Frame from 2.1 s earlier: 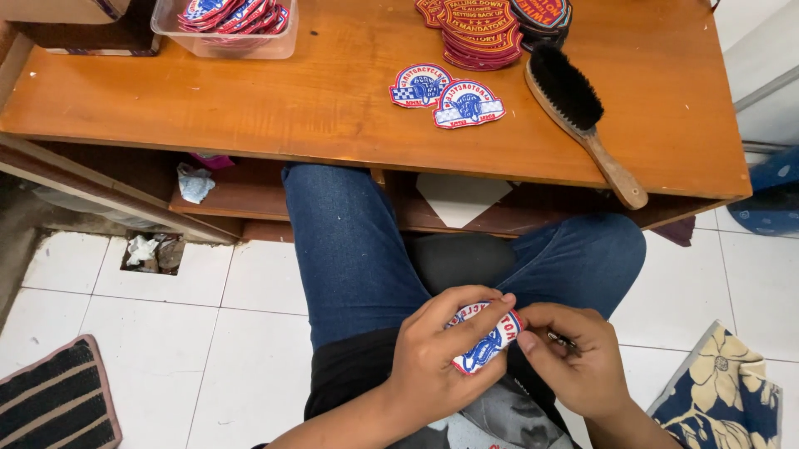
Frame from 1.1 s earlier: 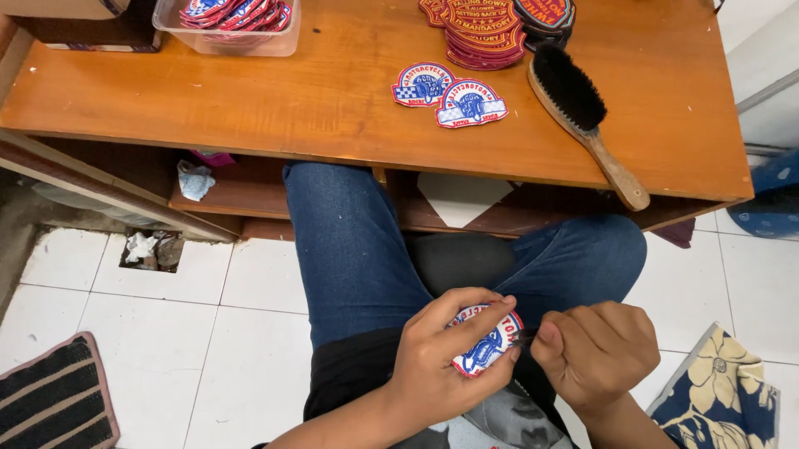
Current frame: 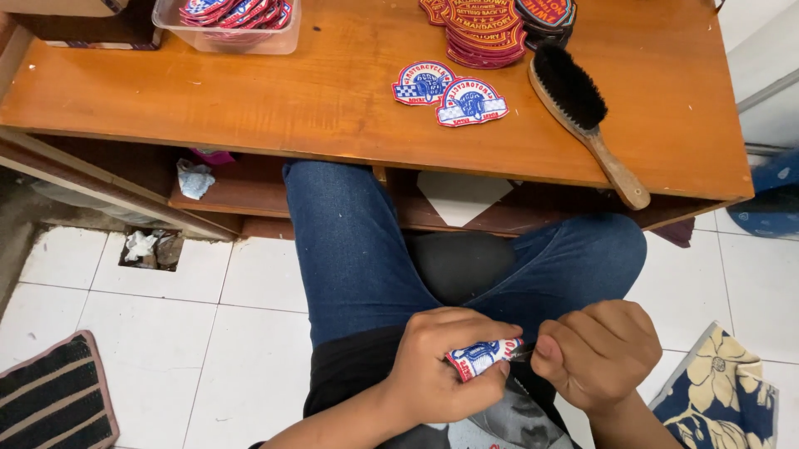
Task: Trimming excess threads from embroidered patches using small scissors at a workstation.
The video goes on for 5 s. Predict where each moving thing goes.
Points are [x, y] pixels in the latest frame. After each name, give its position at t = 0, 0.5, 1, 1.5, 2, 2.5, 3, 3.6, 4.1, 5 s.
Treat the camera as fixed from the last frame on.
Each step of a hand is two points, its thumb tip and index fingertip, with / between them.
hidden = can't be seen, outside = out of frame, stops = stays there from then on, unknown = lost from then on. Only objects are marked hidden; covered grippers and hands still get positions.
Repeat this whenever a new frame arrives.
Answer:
red, white and blue motorcycle patch: [482, 355] [483, 363] [482, 362] [483, 362] [484, 357] [484, 357] [484, 343] [484, 339] [479, 329] [486, 334]
small black thread snips: [523, 352] [519, 356] [518, 356] [519, 353] [526, 353] [521, 346] [559, 332] [561, 337] [547, 341] hidden
left hand: [503, 361]/[520, 335] [505, 370]/[516, 354] [505, 366]/[517, 354] [507, 365]/[518, 357] [507, 358]/[518, 342] [504, 357]/[516, 340] [508, 342]/[518, 306] [509, 338]/[514, 297] [516, 345]/[517, 297] [514, 340]/[496, 308]
right hand: [547, 336]/[548, 338] [541, 331]/[538, 340] [539, 326]/[537, 340] [540, 326]/[544, 343] [550, 329]/[538, 340] [542, 315]/[548, 346] [510, 336]/[518, 334] [525, 324]/[508, 322] [507, 335]/[487, 330] [520, 319]/[506, 335]

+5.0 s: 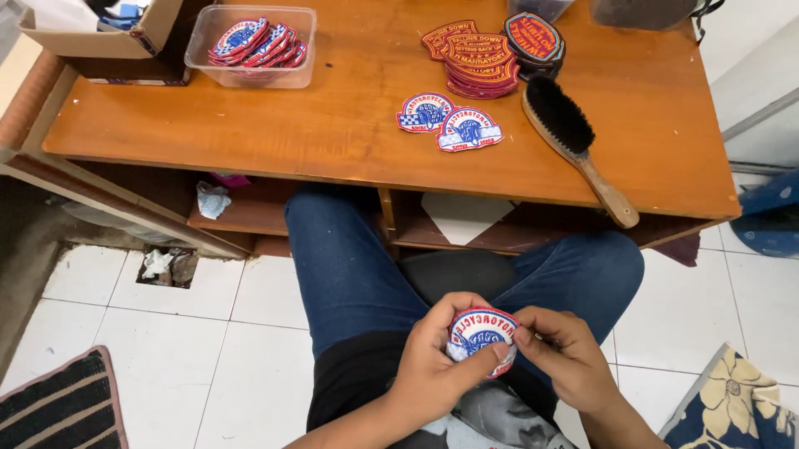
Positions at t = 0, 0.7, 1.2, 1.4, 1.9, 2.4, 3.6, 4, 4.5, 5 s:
red, white and blue motorcycle patch: [482, 342] [477, 355] [464, 351] [459, 352] [459, 348] [464, 345] [462, 341] stops
small black thread snips: hidden hidden [506, 370] [498, 368] [499, 359] [495, 344] [491, 341] [489, 336] [487, 336] [482, 338]
left hand: [506, 346]/[490, 316] [472, 340]/[478, 340] [465, 335]/[477, 327] [472, 336]/[478, 334] [462, 329]/[476, 324] [470, 333]/[484, 321] [465, 328]/[481, 316] [468, 326]/[484, 312] [467, 326]/[483, 312] [468, 328]/[478, 318]
right hand: [515, 329]/[503, 345] [500, 320]/[492, 334] [506, 347]/[491, 388] [494, 350]/[479, 388] [496, 349]/[494, 382] [497, 348]/[494, 375] [496, 344]/[492, 373] [493, 341]/[493, 371] [491, 339]/[485, 362] [485, 347]/[484, 365]

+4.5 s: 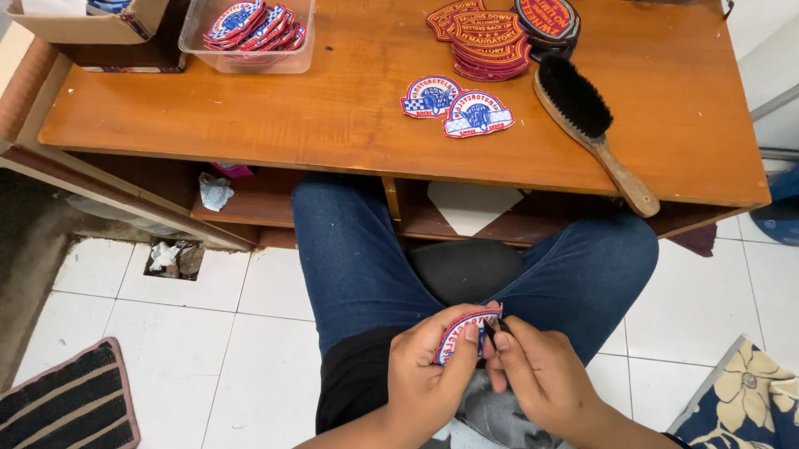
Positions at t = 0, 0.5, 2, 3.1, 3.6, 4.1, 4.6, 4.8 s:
small black thread snips: [494, 333] [489, 335] [485, 335] [503, 348] [493, 336] stops

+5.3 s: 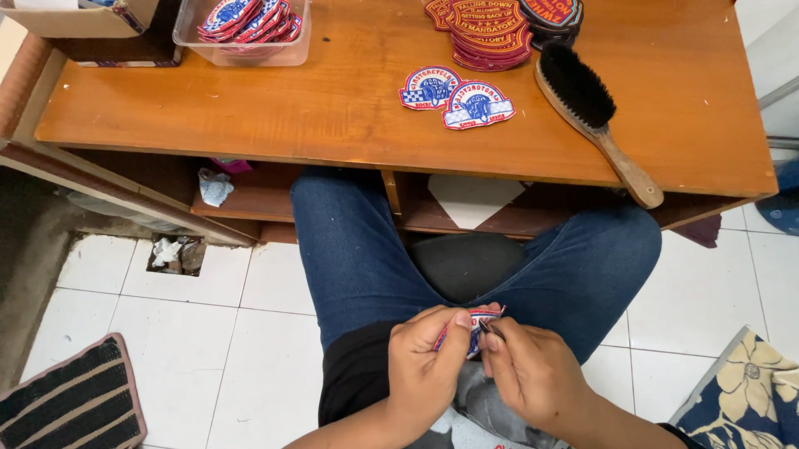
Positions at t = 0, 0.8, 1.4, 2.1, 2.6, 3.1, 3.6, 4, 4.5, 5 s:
red, white and blue motorcycle patch: [468, 332] [465, 333] [465, 335] [468, 334] [468, 333] [468, 334] [469, 335] [469, 335] [467, 335] [485, 317]
left hand: [465, 312]/[486, 331] [460, 313]/[484, 316] [460, 316]/[488, 318] [470, 318]/[492, 313] [469, 318]/[493, 313] [468, 318]/[490, 315] [466, 316]/[490, 316] [468, 318]/[492, 315] [466, 317]/[490, 322] [465, 304]/[473, 298]
right hand: [490, 339]/[486, 353] [489, 345]/[487, 351] [490, 345]/[480, 350] [492, 338]/[488, 361] [492, 339]/[490, 360] [491, 338]/[486, 359] [494, 338]/[481, 355] [494, 338]/[485, 360] [494, 338]/[483, 357] [535, 330]/[500, 294]

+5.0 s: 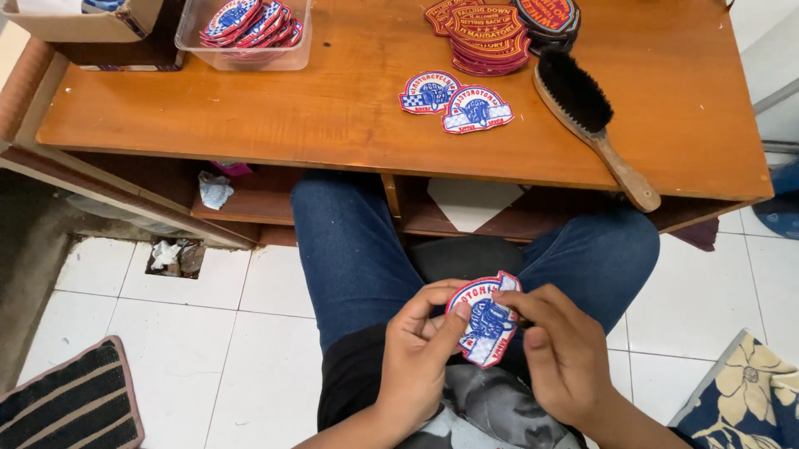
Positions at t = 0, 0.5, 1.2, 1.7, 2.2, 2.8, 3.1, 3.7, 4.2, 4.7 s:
red, white and blue motorcycle patch: [484, 319] [510, 355] [495, 355] [488, 375] stops
left hand: [465, 307]/[472, 300] [519, 388]/[511, 378] [479, 370]/[467, 376] [486, 376]/[485, 390] [480, 369]/[487, 389] stops
right hand: [535, 332]/[500, 296] [530, 338]/[485, 313] [557, 340]/[519, 299] [513, 387]/[506, 358] [512, 385]/[504, 361] stops

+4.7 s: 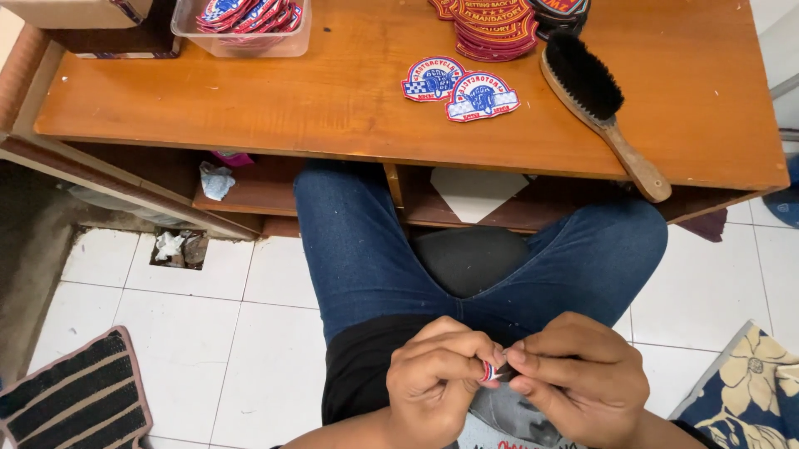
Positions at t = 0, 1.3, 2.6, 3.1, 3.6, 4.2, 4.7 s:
red, white and blue motorcycle patch: [492, 369] [496, 361] [507, 343] [485, 357] [486, 344] [484, 332] [484, 333]
small black thread snips: [507, 372] [507, 352] [566, 317] [552, 325] [557, 311] [577, 311] [580, 316]
left hand: [487, 362]/[490, 381] [487, 354]/[490, 365] [490, 326]/[495, 328] [455, 315]/[476, 335] [480, 317]/[487, 319] [454, 309]/[479, 301] [456, 307]/[476, 305]
right hand: [513, 379]/[513, 359] [509, 362]/[512, 340] [511, 334]/[543, 322] [510, 326]/[532, 334] [519, 312]/[535, 315] [533, 296]/[557, 308] [525, 306]/[555, 316]

